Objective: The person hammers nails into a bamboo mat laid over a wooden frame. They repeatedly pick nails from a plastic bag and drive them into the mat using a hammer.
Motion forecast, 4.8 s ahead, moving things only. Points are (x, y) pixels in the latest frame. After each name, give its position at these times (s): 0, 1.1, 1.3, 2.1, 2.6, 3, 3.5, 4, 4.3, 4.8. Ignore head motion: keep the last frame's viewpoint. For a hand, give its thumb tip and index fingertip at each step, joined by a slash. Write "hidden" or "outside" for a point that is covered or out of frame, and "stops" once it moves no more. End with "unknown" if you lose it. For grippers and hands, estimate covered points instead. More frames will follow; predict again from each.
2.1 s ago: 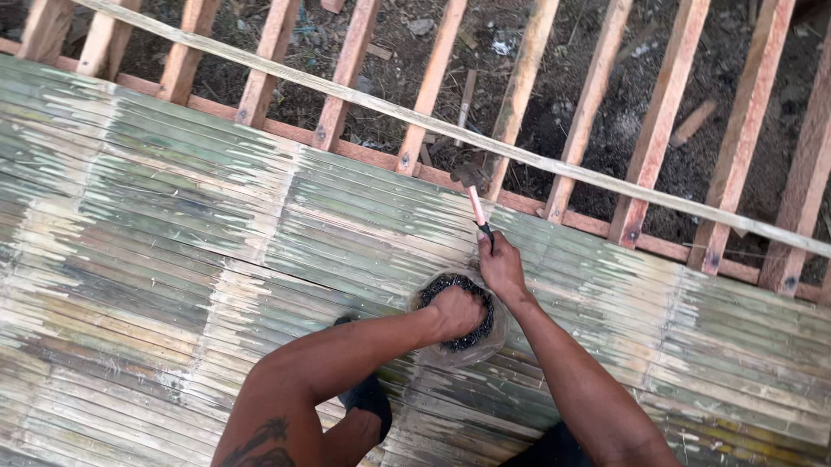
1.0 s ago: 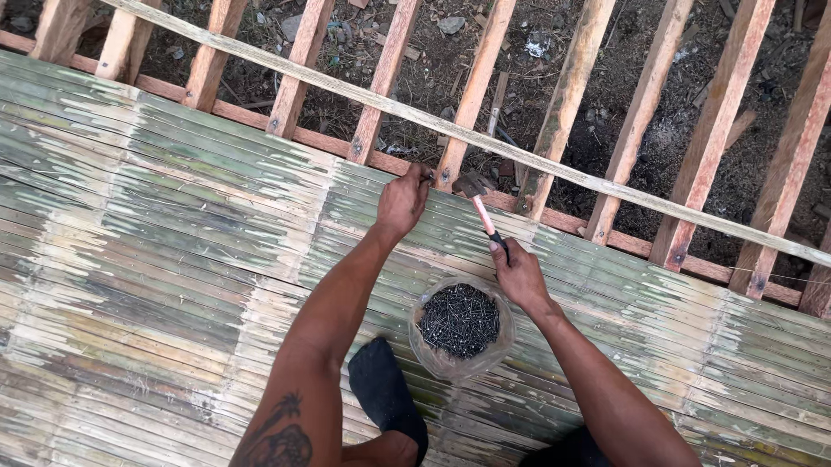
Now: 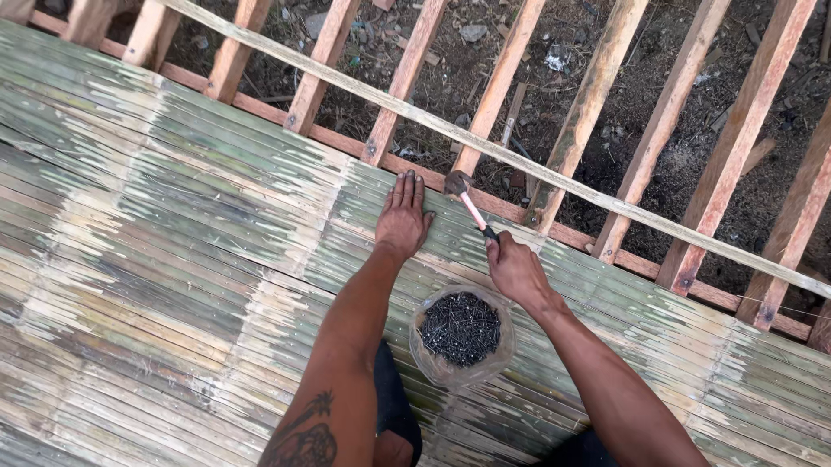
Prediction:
claw hammer with pink and black handle: (473, 210) (490, 199) (487, 222) (487, 246) (476, 241) (454, 221) (437, 200) (426, 191) (424, 188) (435, 192)
left hand: (432, 211)/(417, 177) (428, 217)/(415, 183) (426, 213)/(419, 177) (457, 319)/(452, 313) (441, 306)/(434, 302) (444, 272)/(440, 262) (389, 170)/(387, 155) (398, 179)/(400, 173) (399, 178)/(404, 174) (378, 189)/(359, 163)
right hand: (487, 237)/(494, 246) (500, 241)/(502, 246) (500, 251)/(501, 241) (499, 273)/(507, 275) (487, 269)/(496, 272) (468, 250)/(477, 254) (449, 233)/(461, 240) (443, 216)/(449, 221) (441, 212)/(445, 222) (454, 206)/(460, 212)

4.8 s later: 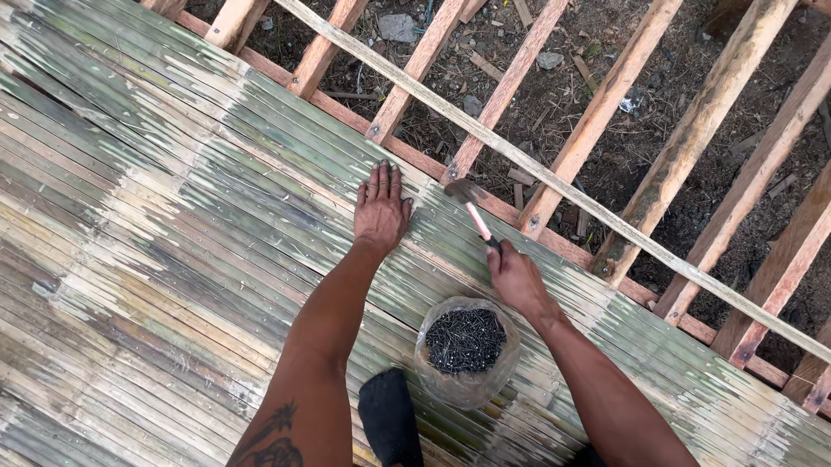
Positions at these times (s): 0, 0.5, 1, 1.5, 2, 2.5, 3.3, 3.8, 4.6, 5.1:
claw hammer with pink and black handle: (478, 221) (473, 200) (468, 213) (466, 224) (472, 222) (456, 213) (424, 181) (416, 189) (429, 172) (417, 193)
left hand: (410, 201)/(394, 169) (410, 201)/(392, 170) (412, 211)/(400, 200) (460, 340)/(453, 341) (439, 348)/(444, 343) (405, 221)/(407, 212) (382, 166)/(382, 160) (374, 172)/(368, 143) (384, 215)/(389, 205) (453, 327)/(449, 323)
right hand: (497, 241)/(498, 245) (488, 233)/(489, 243) (482, 244)/(488, 255) (477, 253)/(484, 259) (479, 253)/(488, 262) (466, 243)/(478, 256) (428, 209)/(432, 214) (436, 215)/(439, 218) (448, 202)/(452, 194) (433, 219)/(444, 218)

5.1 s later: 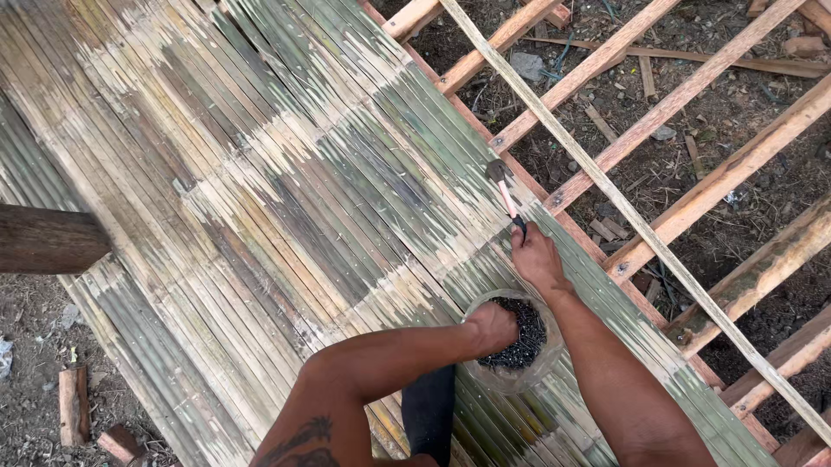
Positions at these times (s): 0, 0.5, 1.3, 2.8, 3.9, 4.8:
claw hammer with pink and black handle: (508, 200) (506, 201) (505, 202) (450, 96) (442, 100) (549, 219)
clear plastic bag of nails: (512, 340) (512, 340) (512, 340) (512, 340) (512, 340) (478, 313)
left hand: (499, 335)/(495, 330) (470, 317)/(465, 316) (478, 314)/(482, 308) (408, 73)/(408, 69) (399, 98)/(395, 62) (485, 269)/(500, 258)
right hand: (516, 227)/(525, 231) (515, 232)/(524, 235) (513, 232)/(520, 240) (463, 143)/(468, 142) (452, 134)/(457, 143) (546, 252)/(553, 265)

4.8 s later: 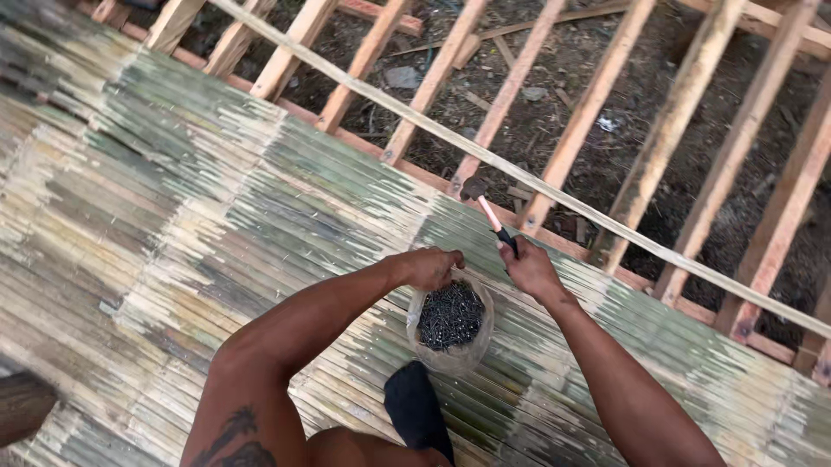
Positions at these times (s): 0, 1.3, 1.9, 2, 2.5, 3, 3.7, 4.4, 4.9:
claw hammer with pink and black handle: (490, 214) (634, 221) (663, 246) (664, 250) (668, 247) (691, 262) outside outside outside
clear plastic bag of nails: (451, 320) (562, 339) outside stops
long thin bamboo strip: (545, 189) (545, 189) (465, 183) (455, 189) (456, 209) (491, 219) (579, 266) (604, 283) (650, 295)
left hand: (451, 280)/(462, 265) (545, 319)/(539, 318) (611, 231)/(616, 231) (589, 227)/(598, 227) (590, 240)/(604, 239) (590, 247)/(599, 239) outside outside outside
right hand: (499, 243)/(512, 252) (627, 252)/(622, 261) (644, 279)/(659, 281) (648, 284)/(665, 281) (648, 278)/(686, 268) (670, 286)/(696, 279) (827, 423)/outside outside outside

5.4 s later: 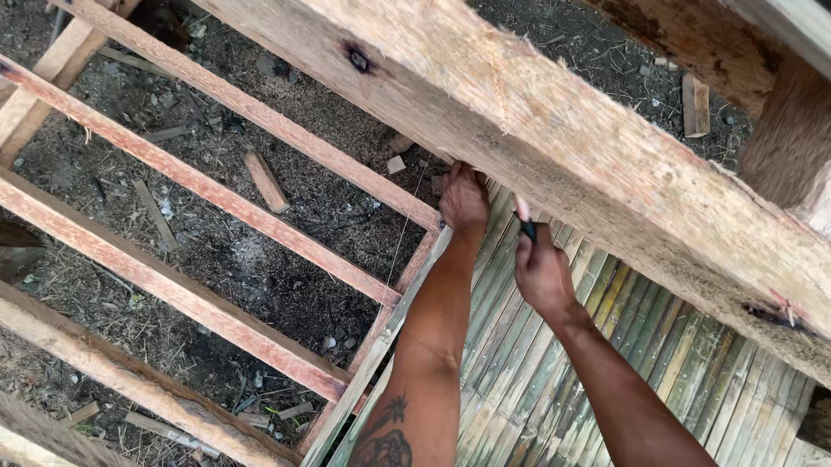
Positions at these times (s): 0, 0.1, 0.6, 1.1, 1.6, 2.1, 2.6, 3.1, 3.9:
claw hammer with pink and black handle: (523, 211) (522, 208) (509, 197) (502, 226) (470, 258) (476, 262) (482, 273) (495, 267) (500, 249)
long thin bamboo strip: (370, 366) (371, 369) (357, 392) (300, 419) (300, 419) (300, 419) (300, 419) (300, 419) (308, 455)
left hand: (475, 172)/(469, 161) (480, 176)/(471, 168) (466, 195)/(446, 146) (450, 451)/(458, 449) (410, 440)/(401, 443) (410, 446)/(413, 445) outside (450, 259)/(449, 251) (465, 243)/(442, 229)
right hand: (527, 233)/(526, 233) (525, 234)/(528, 238) (520, 236)/(516, 248) (504, 257)/(500, 261) (478, 291)/(481, 292) (483, 295)/(485, 296) (488, 304)/(490, 306) (501, 304)/(500, 307) (515, 291)/(517, 297)

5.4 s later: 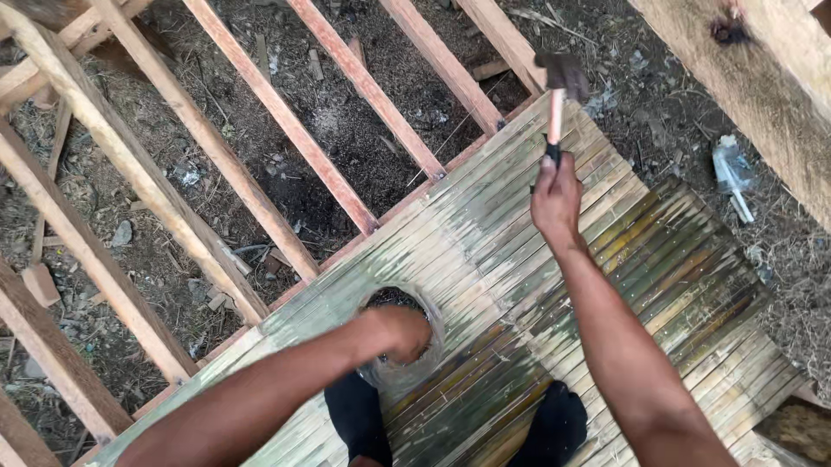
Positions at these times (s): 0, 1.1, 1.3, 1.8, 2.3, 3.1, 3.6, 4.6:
claw hammer with pink and black handle: (556, 117) (481, 211) (476, 225) (464, 226) (464, 222) (444, 204) (430, 235) (431, 266)
left hand: (414, 347)/(411, 346) (442, 196)/(440, 188) (441, 201)/(436, 192) (425, 221)/(414, 223) (421, 218)/(413, 213) (461, 326)/(458, 330) (449, 346)/(440, 345) (361, 272)/(357, 270)
right hand: (546, 169)/(546, 172) (492, 256)/(495, 250) (484, 255)/(490, 243) (472, 256)/(477, 256) (473, 251)/(481, 255) (472, 220)/(477, 212) (460, 254)/(472, 251) (438, 293)/(447, 294)

